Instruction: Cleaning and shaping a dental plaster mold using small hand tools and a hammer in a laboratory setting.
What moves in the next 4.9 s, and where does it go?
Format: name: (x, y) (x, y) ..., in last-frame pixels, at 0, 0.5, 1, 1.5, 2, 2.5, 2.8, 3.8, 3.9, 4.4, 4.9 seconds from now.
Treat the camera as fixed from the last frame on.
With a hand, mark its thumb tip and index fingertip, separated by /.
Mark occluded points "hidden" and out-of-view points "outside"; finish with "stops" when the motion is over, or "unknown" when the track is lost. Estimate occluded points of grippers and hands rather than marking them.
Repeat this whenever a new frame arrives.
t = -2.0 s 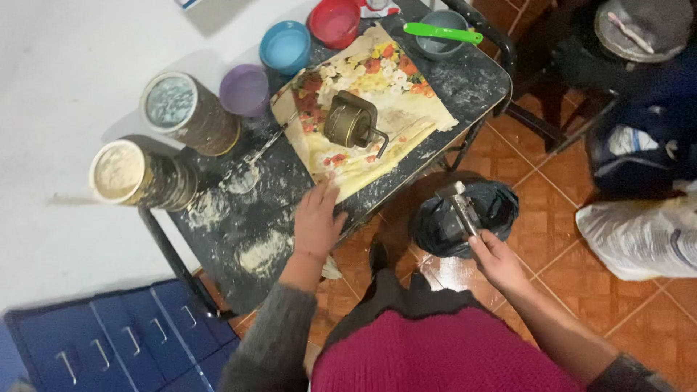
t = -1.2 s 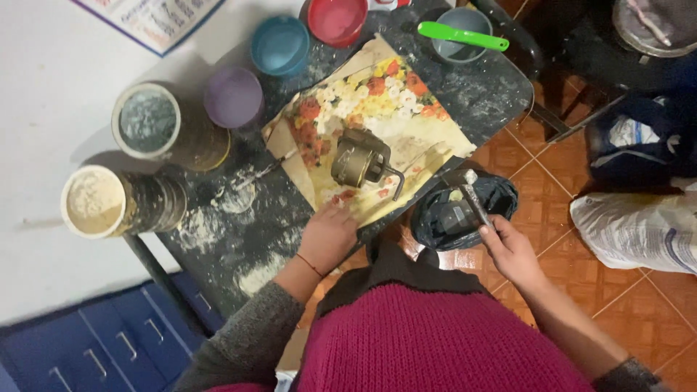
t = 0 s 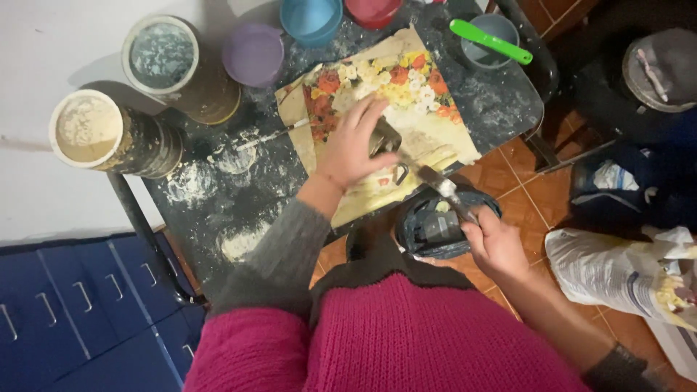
small metal hammer: (457, 203) (464, 205) (418, 203) (449, 104) (381, 83) stops
metal screw clamp: (392, 150) (381, 163) (390, 158) (375, 146) (372, 153) (350, 148) (337, 144) (358, 147) (363, 143) (360, 139) (195, 169)
brass flask upper section: (381, 137) (367, 162) (362, 147) (357, 130) (363, 151) (363, 153) (362, 153) (358, 153) (357, 152) (364, 155) (397, 161)
left hand: (401, 155)/(385, 100) (377, 144)/(374, 104) (380, 137)/(379, 114) (369, 135)/(368, 107) (372, 147)/(367, 129) (375, 164)/(364, 135) (376, 163)/(376, 147) (378, 163)/(372, 130) (377, 161)/(367, 134) (373, 148)/(368, 127) (216, 176)/(206, 166)
right hand: (465, 225)/(471, 217) (467, 230)/(466, 238) (443, 225)/(452, 232) (461, 137)/(471, 126) (395, 169)/(407, 163) (372, 124)/(359, 118) (353, 151)/(373, 148) (383, 152)/(403, 149) (399, 156)/(416, 129) (369, 172)/(387, 123) (433, 178)/(416, 156)

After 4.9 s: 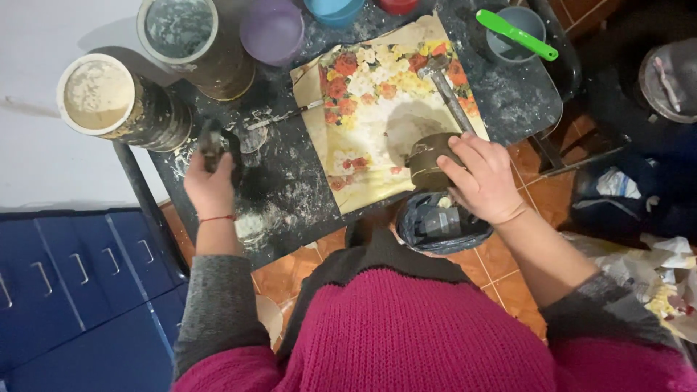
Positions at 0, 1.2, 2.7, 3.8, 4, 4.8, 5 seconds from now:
small metal hammer: (451, 102) (461, 104) (475, 134) (487, 126) (488, 129) (482, 147) (483, 141)
metal screw clamp: (212, 147) (236, 147) stops
brass flask upper section: (438, 159) (397, 131) (427, 121) (429, 124) (428, 128) (362, 81) (363, 84)
brass flask lower ring: (419, 163) hidden hidden hidden hidden (404, 137) (404, 137)
left hand: (227, 157)/(217, 146) (404, 162)/(388, 102) (437, 153)/(415, 89) (440, 156)/(419, 90) (440, 159)/(419, 92) (375, 53)/(374, 74) (386, 52)/(374, 62)
right hand: (454, 181)/(443, 157) (475, 141)/(485, 123) (491, 170)/(479, 186) (495, 172)/(487, 194) (497, 172)/(488, 196) (488, 180)/(472, 198) (487, 180)/(470, 196)

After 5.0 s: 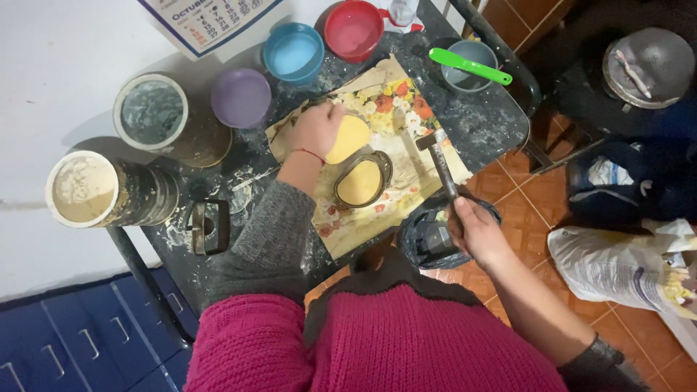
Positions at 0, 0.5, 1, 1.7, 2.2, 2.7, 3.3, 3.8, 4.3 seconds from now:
small metal hammer: (442, 169) (450, 172) (501, 134) (413, 170) (419, 165) (432, 151) (420, 147) (422, 124) (429, 145)
brass flask upper section: (330, 135) (346, 119) (362, 147) (374, 148) (372, 146) (357, 140) (358, 134) (374, 128) (431, 141)
large yellow plaster block: (347, 138) (348, 119) hidden hidden hidden hidden (314, 85) (308, 129) (308, 129)
left hand: (343, 105)/(336, 114) (364, 138)/(342, 95) (321, 129)/(357, 117) (340, 129)/(378, 120) (334, 130)/(371, 119) (331, 119)/(348, 113) (333, 78)/(317, 79) (384, 145)/(357, 106) (422, 166)/(436, 110)
right hand: (460, 200)/(448, 218) (454, 209)/(443, 214) (458, 190)/(443, 205) (433, 196)/(431, 210) (431, 195)/(429, 222) (440, 186)/(435, 210) (434, 180)/(429, 195) (439, 159)/(445, 137) (484, 169)/(478, 151)

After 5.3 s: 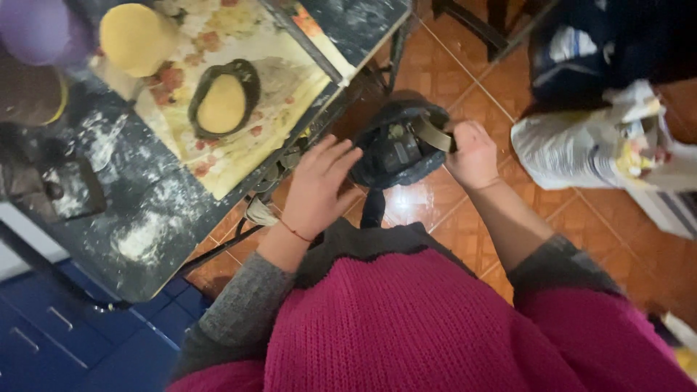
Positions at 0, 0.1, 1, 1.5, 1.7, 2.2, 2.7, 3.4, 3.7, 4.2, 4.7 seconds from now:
brass flask upper section: (433, 135) (431, 134) (138, 224) (136, 230) stops
brass flask lower ring: (224, 99) (224, 99) (215, 109) (248, 135) (344, 139) (402, 146) (400, 156) (442, 152) (362, 175) (82, 254) (107, 235)
thin yellow plaster piece: (221, 103) (221, 103) (216, 114) (289, 134) (322, 144) (446, 145) hidden hidden hidden hidden hidden
left hand: (357, 194)/(359, 150) (364, 195)/(366, 153) (162, 235)/(123, 196) (266, 182)/(195, 90) (339, 179)/(319, 92) (406, 176)/(393, 129) (395, 158)/(391, 146) (440, 174)/(438, 131) (357, 234)/(327, 138) (118, 264)/(53, 216) (136, 260)/(99, 209)
right hand: (451, 140)/(449, 129) (443, 138)/(442, 127) (238, 94)/(235, 64) (281, 138)/(271, 123) (357, 120)/(344, 118) (476, 123)/(432, 127) (431, 154)/(430, 129) (458, 161)/(457, 151) (363, 165)/(352, 173) (220, 216)/(224, 214) (227, 175)/(233, 167)

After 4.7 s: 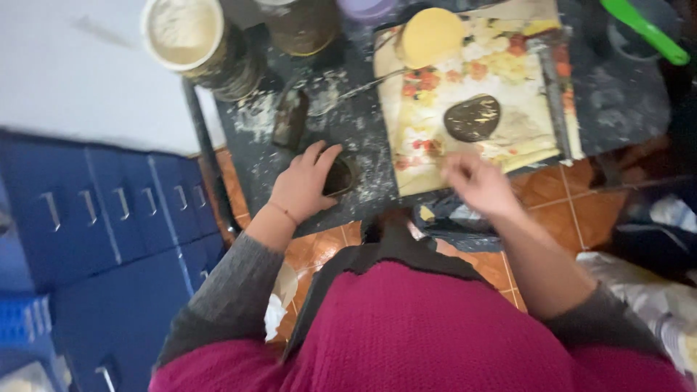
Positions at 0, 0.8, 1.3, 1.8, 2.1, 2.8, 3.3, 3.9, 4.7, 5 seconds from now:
metal screw clamp: (290, 118) (290, 118) (290, 118) (290, 118) (290, 118) (290, 118) (290, 118) (290, 118) (290, 118) (302, 105)
brass flask lower ring: (339, 173) (359, 175) (359, 175) (359, 175) (359, 175) hidden hidden hidden (322, 171) (327, 176)
oval metal plate: (472, 118) (507, 169) (541, 218) (550, 236) (554, 227) (363, 165) (357, 166) (362, 169) (343, 169) (343, 176)
left hand: (332, 204)/(339, 147) (495, 157)/(509, 160) (569, 242)/(567, 197) (591, 262)/(590, 223) (586, 252)/(588, 214) (375, 193)/(376, 148) (340, 193)/(354, 149) (346, 192)/(352, 149) (316, 196)/(309, 163) (309, 123)/(285, 95)
right hand: (445, 173)/(445, 168) (531, 203)/(574, 126) (580, 245)/(603, 217) (587, 245)/(574, 241) (567, 244)/(571, 234) (492, 231)/(486, 214) (409, 215)/(404, 202) (406, 167)/(399, 157) (342, 196)/(312, 153) (351, 198)/(310, 148)

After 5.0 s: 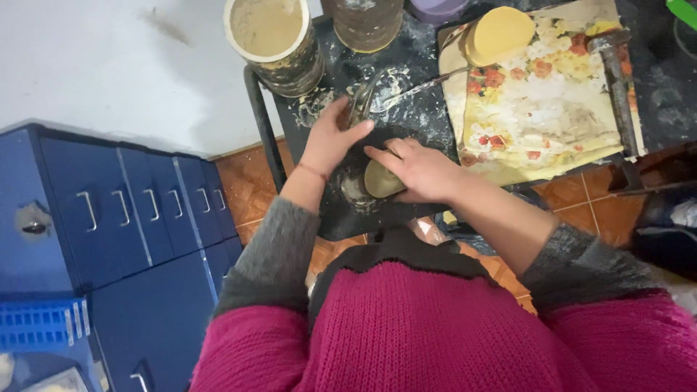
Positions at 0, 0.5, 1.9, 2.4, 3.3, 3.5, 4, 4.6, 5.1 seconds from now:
metal screw clamp: (360, 103) (393, 148) (388, 166) (385, 174) (400, 172) (395, 164) (386, 269) hidden hidden
brass flask upper section: (384, 180) (413, 163) (390, 177) (408, 172) (416, 165) (410, 158) (396, 264) hidden hidden
brass flask lower ring: (382, 177) (413, 159) hidden (405, 170) (412, 167) (406, 160) hidden hidden hidden
oval metal plate: (381, 180) (412, 160) (390, 170) (406, 171) (413, 168) (406, 160) hidden hidden hidden
left hand: (365, 122)/(342, 92) (396, 174)/(389, 126) (393, 201)/(404, 140) (394, 206)/(404, 142) (401, 195)/(404, 136) (398, 191)/(403, 136) (416, 286)/(354, 264) (411, 390)/(395, 381) (405, 384)/(392, 371)
right hand: (401, 202)/(366, 147) (415, 191)/(428, 109) (378, 206)/(393, 182) (380, 169)/(407, 159) (418, 163)/(431, 130) (414, 160)/(445, 137) (390, 257)/(434, 250) (385, 167)/(383, 172) (391, 166)/(397, 163)

